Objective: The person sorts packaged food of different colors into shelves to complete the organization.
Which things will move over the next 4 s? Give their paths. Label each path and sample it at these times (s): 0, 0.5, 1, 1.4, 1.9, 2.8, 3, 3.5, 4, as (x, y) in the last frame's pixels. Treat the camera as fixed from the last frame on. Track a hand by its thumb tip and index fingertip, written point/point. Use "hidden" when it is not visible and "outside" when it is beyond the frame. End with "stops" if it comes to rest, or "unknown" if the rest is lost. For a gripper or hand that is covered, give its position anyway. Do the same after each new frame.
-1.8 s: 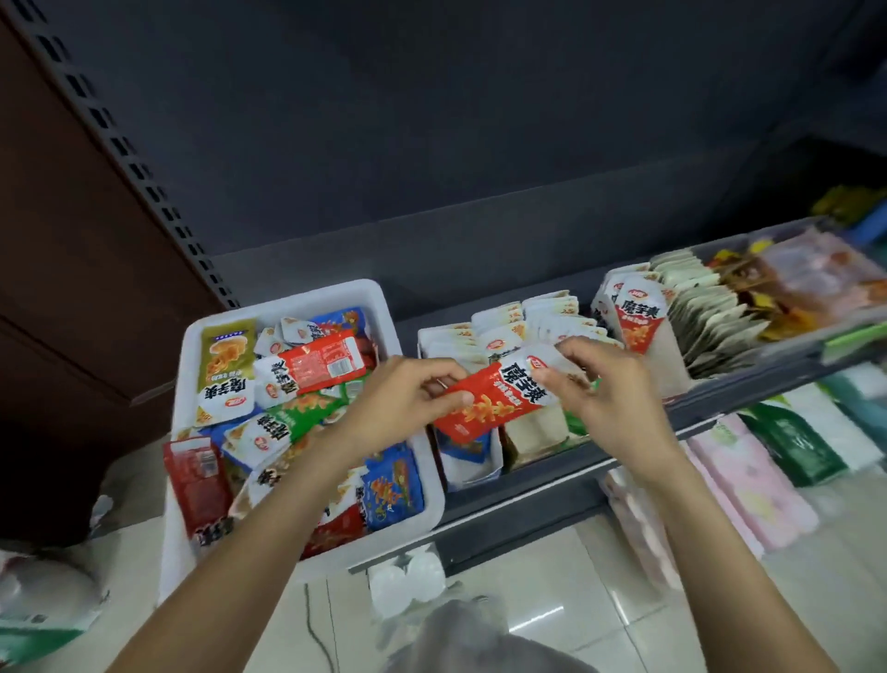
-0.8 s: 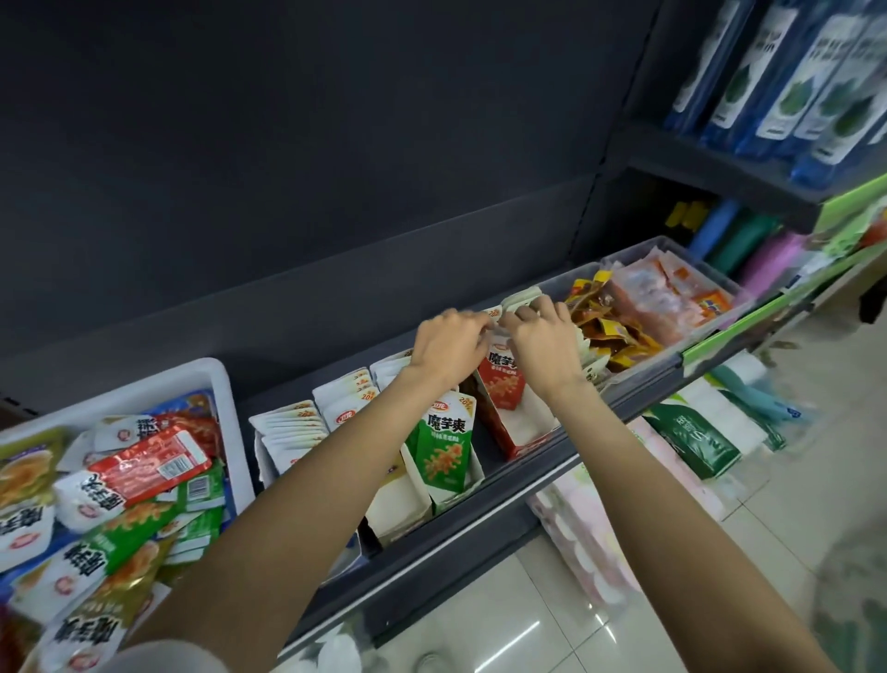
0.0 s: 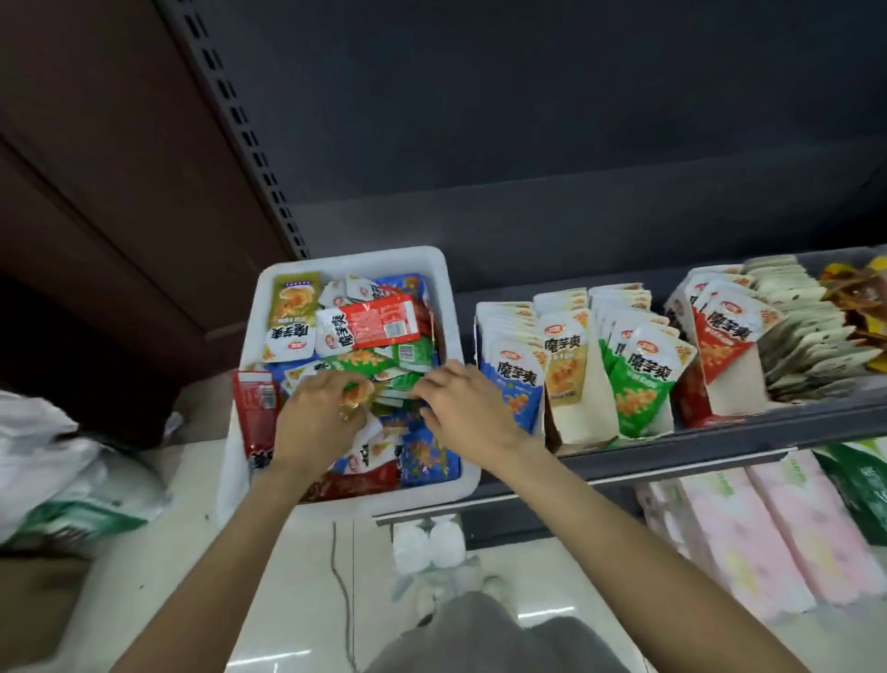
red snack packet: (369, 325) (358, 325) (358, 355) (374, 414) (465, 387) (719, 348) (728, 344) (737, 345) (737, 345)
left hand: (363, 408)/(359, 384) (340, 362)/(327, 350) (351, 346)/(347, 357) (345, 410)/(344, 396) (433, 380)/(440, 367) (739, 314)/(739, 312) (739, 295)/(754, 286) (494, 330)/(491, 329) (364, 385)/(347, 368)
right hand: (425, 403)/(416, 390) (393, 323)/(381, 309) (405, 383)/(394, 368) (385, 388)/(388, 377) (486, 377)/(486, 381) (761, 339)/(759, 329) (782, 322)/(782, 304) (564, 372)/(554, 367) (386, 369)/(368, 342)

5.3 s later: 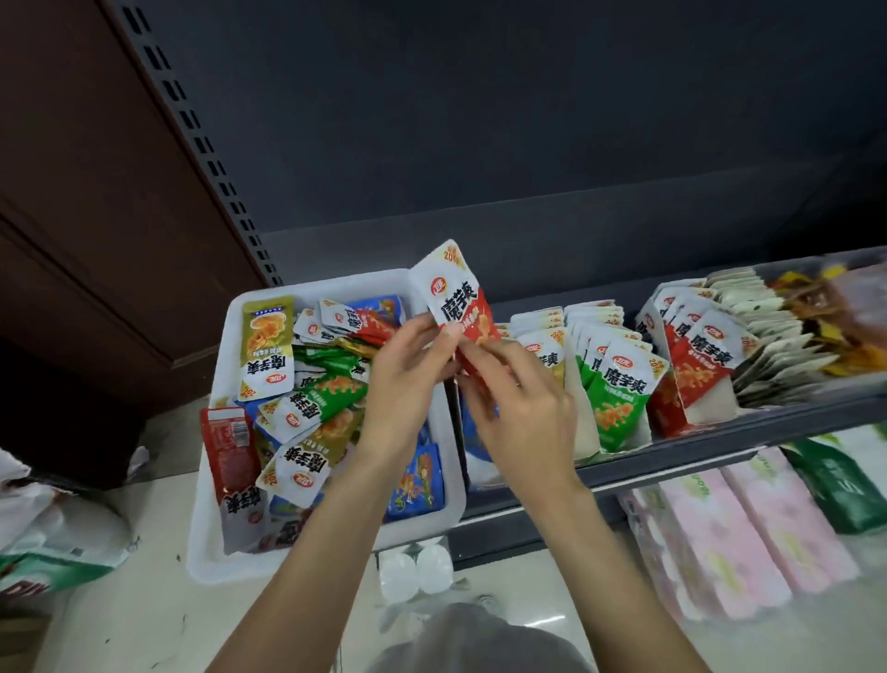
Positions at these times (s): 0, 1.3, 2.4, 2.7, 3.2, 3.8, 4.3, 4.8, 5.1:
red snack packet: (457, 297) (709, 354) stops
green snack packet: (322, 364) (322, 364) (338, 398) (336, 389) (414, 400) (661, 391) (623, 394) stops
green snack packet: (313, 405) (313, 405) (313, 405) (313, 405) (313, 405) (313, 405) (313, 405) (342, 411) (325, 423)
left hand: (457, 327)/(464, 318) (698, 295)/(695, 289) (322, 430)/(308, 401) (305, 398)/(292, 385) (398, 386)/(402, 358) (670, 358)/(667, 354) (596, 366)/(598, 336) (333, 436)/(320, 410) (328, 442)/(311, 410)
right hand: (468, 367)/(467, 342) (755, 363)/(743, 350) (361, 403)/(335, 397) (356, 387)/(348, 377) (438, 389)/(460, 327) (716, 375)/(726, 367) (655, 377)/(659, 353) (382, 413)/(364, 400) (364, 427)/(323, 376)

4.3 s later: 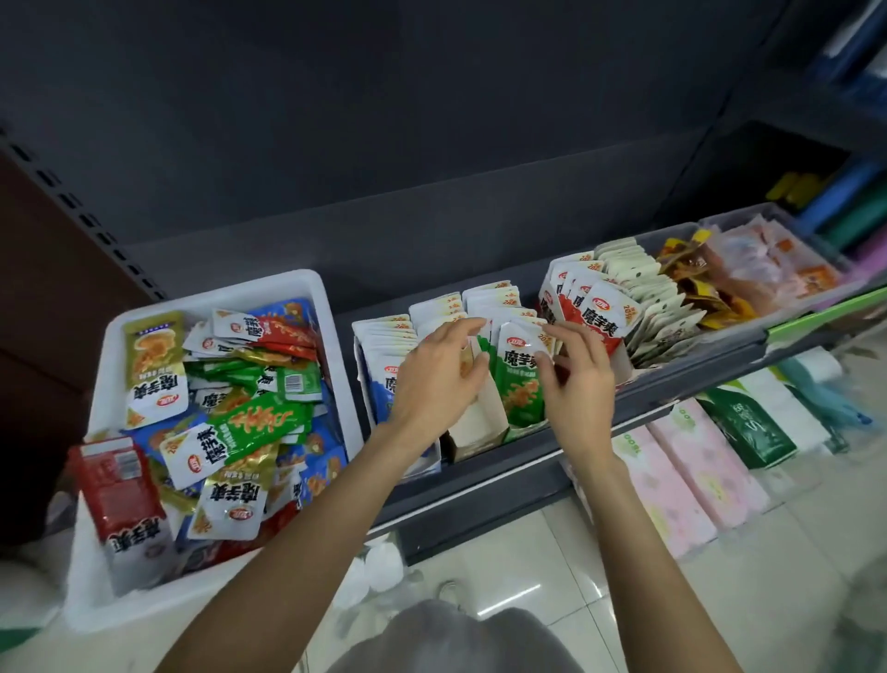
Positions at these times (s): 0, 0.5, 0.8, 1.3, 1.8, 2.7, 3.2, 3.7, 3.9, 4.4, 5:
green snack packet: (236, 434) (250, 425) (238, 439) (249, 417) (360, 408) (527, 378) (512, 387) stops
green snack packet: (284, 380) (284, 380) (284, 380) (284, 380) (284, 380) (284, 380) (284, 380) (280, 380) (269, 393) (262, 396) (543, 363)
left hand: (483, 347)/(484, 317) (232, 454)/(216, 429) (230, 462)/(209, 430) (224, 431)/(221, 420) (349, 414)/(348, 394) (500, 353)/(497, 321) (283, 427)/(276, 411) (259, 462)/(249, 432) (243, 438)/(241, 431) (250, 420)/(247, 398) (504, 373)/(511, 349)
right hand: (543, 351)/(544, 327) (276, 424)/(256, 412) (272, 439)/(219, 393) (216, 469)/(255, 399) (363, 384)/(364, 338) (558, 354)/(557, 330) (354, 420)/(342, 408) (292, 391)/(284, 382) (284, 412)/(276, 416) (318, 437)/(308, 427) (573, 350)/(586, 339)

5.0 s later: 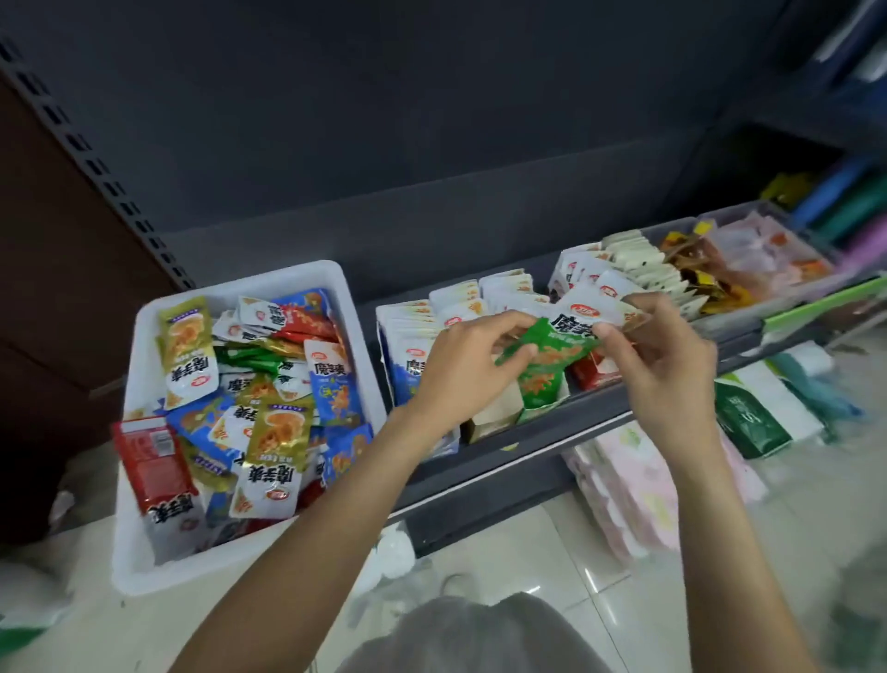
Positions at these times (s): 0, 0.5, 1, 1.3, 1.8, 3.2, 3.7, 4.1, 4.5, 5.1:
green snack packet: (568, 333) (541, 361) stops
yellow snack packet: (273, 461) (273, 461) (273, 461) (273, 461) (274, 460) (494, 340) (469, 351) (463, 348) stops
left hand: (529, 346)/(535, 325) (514, 344)/(522, 317) (408, 350)/(410, 349) (281, 444)/(265, 418) (273, 468)/(248, 438) (481, 325)/(476, 313) (448, 328)/(448, 309) (320, 366)/(322, 357) (276, 430)/(238, 393) (267, 440)/(238, 401)
right hand: (597, 320)/(610, 308) (553, 349)/(554, 329) (500, 344)/(504, 335) (322, 408)/(314, 401) (295, 423)/(248, 408) (510, 323)/(511, 310) (480, 332)/(477, 308) (411, 362)/(400, 346) (296, 419)/(260, 386) (299, 421)/(268, 401)

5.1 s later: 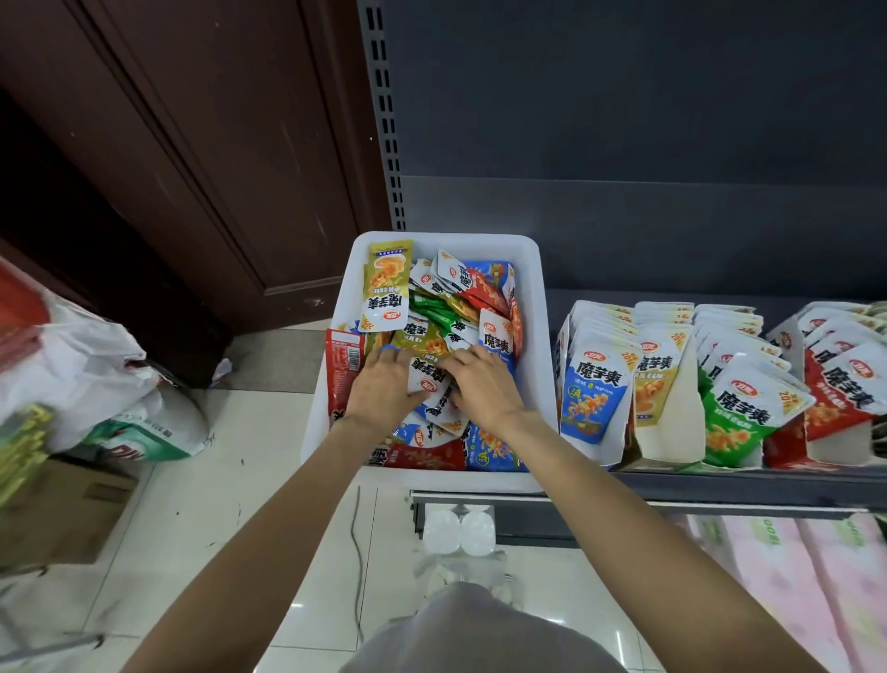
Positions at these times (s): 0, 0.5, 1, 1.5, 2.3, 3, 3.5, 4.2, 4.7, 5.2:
yellow snack packet: (423, 358) (433, 344) (598, 411) (743, 375) (669, 389) stops
blue snack packet: (394, 362) (394, 362) (394, 362) (394, 362) (394, 362) (426, 393) (450, 341) (677, 379) (615, 395) (617, 390)
left hand: (428, 389)/(411, 344) (415, 341)/(423, 338) (584, 340)/(585, 302) (700, 347)/(705, 311) (657, 315)/(656, 297) (424, 415)/(427, 355) (447, 346)/(460, 329) (632, 376)/(633, 347) (575, 354)/(579, 335) (436, 382)/(432, 354)
right hand: (459, 382)/(437, 353) (450, 360)/(453, 308) (594, 347)/(597, 333) (761, 346)/(765, 343) (700, 350)/(700, 336) (446, 414)/(448, 377) (558, 326)/(540, 346) (703, 368)/(695, 349) (629, 371)/(622, 351) (479, 379)/(488, 350)

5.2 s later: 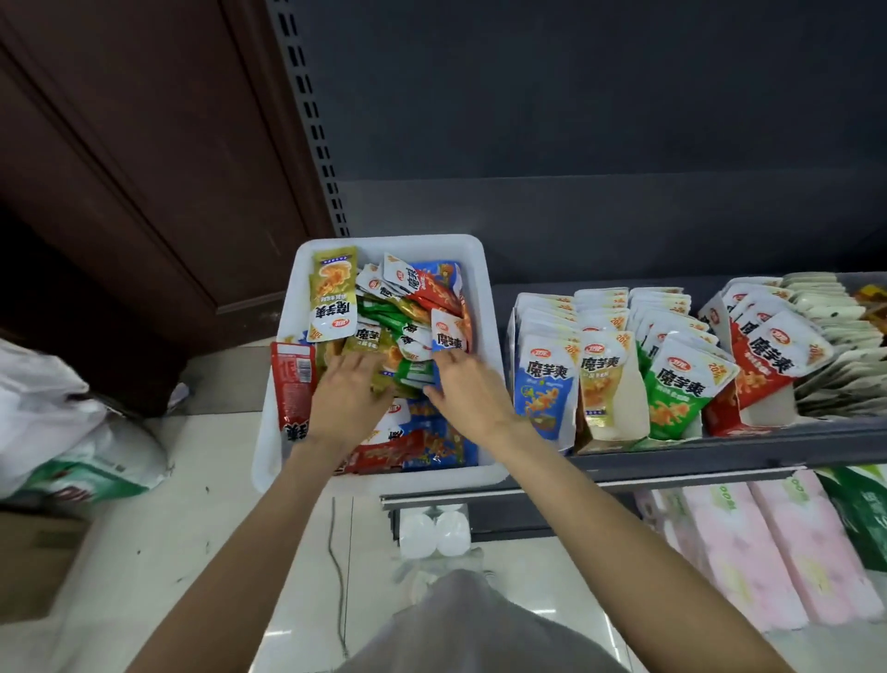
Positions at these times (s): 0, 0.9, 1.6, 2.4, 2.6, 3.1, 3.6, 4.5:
blue snack packet: (448, 344) (441, 339) (560, 393) (533, 405) (533, 405) (533, 405) (533, 405) hidden
blue snack packet: (446, 444) (446, 444) (446, 444) (438, 438) (445, 442) (473, 397) (539, 358) (540, 397)
red snack packet: (292, 395) (292, 395) (292, 395) (292, 395) (292, 395) (316, 383) (361, 417) (361, 417)
left hand: (388, 386)/(383, 358) (426, 333)/(435, 322) (533, 359)/(537, 346) (404, 458)/(397, 411) (400, 455)/(396, 405) (380, 375)/(382, 372) (526, 356)/(518, 350) (526, 354)/(527, 338)
right hand: (430, 379)/(438, 349) (458, 390)/(468, 368) (571, 382)/(576, 376) (433, 430)/(432, 409) (433, 449)/(431, 407) (481, 369)/(476, 361) (558, 365)/(565, 371) (573, 384)/(583, 374)

